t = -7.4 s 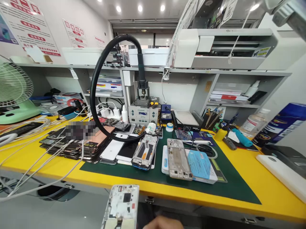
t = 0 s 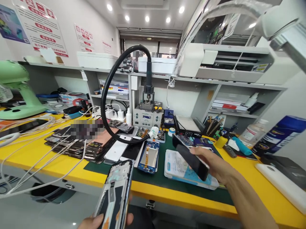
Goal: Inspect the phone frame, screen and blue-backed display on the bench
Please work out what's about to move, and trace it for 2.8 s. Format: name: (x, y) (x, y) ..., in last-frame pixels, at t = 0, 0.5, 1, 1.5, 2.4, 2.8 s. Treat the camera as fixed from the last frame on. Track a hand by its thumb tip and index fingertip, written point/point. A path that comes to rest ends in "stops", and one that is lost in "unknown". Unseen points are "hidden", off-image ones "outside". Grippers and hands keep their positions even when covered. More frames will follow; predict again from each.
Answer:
stack of phone frames: hidden hidden hidden (97, 188) (89, 190) (106, 188)
silver phone frame with black screen: (190, 157) (193, 166) (196, 182) (165, 199) (158, 205) (166, 199)
right hand: (189, 149)/(185, 154) (200, 154)/(180, 164) (203, 181)/(180, 172) (167, 190)/(160, 172) (162, 187)/(157, 173) (172, 176)/(162, 169)

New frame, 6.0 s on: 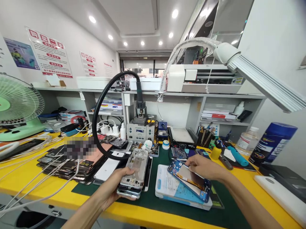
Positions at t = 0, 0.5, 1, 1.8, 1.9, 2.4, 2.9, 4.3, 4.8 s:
stack of phone frames: (130, 190) (131, 188) (131, 186) (138, 169) (137, 169) (134, 189) (136, 185) stops
silver phone frame with black screen: (135, 169) (139, 168) (143, 168) (143, 168) (143, 168) (143, 172) (142, 167) (139, 170) (139, 168)
blue-backed display with orange flex cable: (189, 180) (183, 178) stops
right hand: (185, 166)/(187, 168) (174, 158)/(175, 157) (144, 151)/(142, 151) (147, 158)/(147, 158) (147, 158)/(148, 158) (146, 158)/(147, 160) (143, 154)/(144, 155) (146, 157)/(146, 157) (151, 150)/(152, 148)

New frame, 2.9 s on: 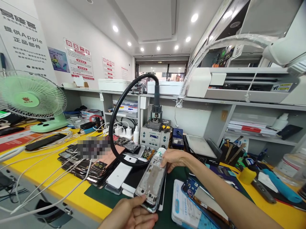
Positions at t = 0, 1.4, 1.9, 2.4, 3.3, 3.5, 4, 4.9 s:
stack of phone frames: (150, 204) (147, 201) (149, 202) (163, 184) hidden hidden hidden hidden
silver phone frame with black screen: (153, 177) (150, 180) (150, 179) (151, 168) stops
blue-backed display with orange flex cable: (207, 202) (207, 202) (207, 202) (209, 202) (198, 189) (198, 188) (201, 185) (201, 186)
left hand: (149, 192)/(151, 204) (141, 185)/(141, 205) (146, 194)/(141, 214) (176, 208)/(181, 208) (177, 193)/(190, 180) (180, 192)/(191, 172) (181, 194)/(191, 169) (181, 193)/(191, 172)
right hand: (156, 164)/(157, 165) (159, 168)/(160, 167) (166, 161)/(167, 159) outside/(214, 189) (213, 213)/(194, 176) (214, 216)/(195, 175) (207, 205)/(199, 169) (208, 207)/(201, 172)

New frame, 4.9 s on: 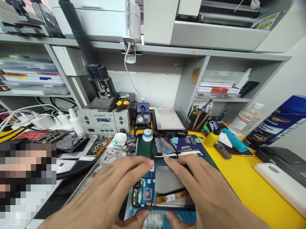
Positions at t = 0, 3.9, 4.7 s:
blue-backed display with orange flex cable: (164, 186) (153, 189) (152, 185)
left hand: (136, 202)/(149, 169) (139, 182)/(135, 147) (128, 220)/(130, 150)
right hand: (173, 205)/(165, 161) (197, 169)/(204, 184) unknown

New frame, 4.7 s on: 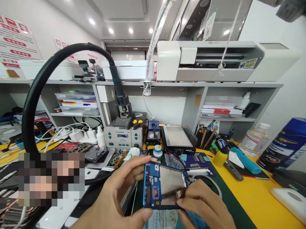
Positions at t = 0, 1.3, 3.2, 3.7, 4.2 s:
blue-backed display with orange flex cable: (165, 186) (169, 186) hidden hidden (148, 190)
thin metal tool: hidden hidden (193, 170) (193, 168) (197, 142)

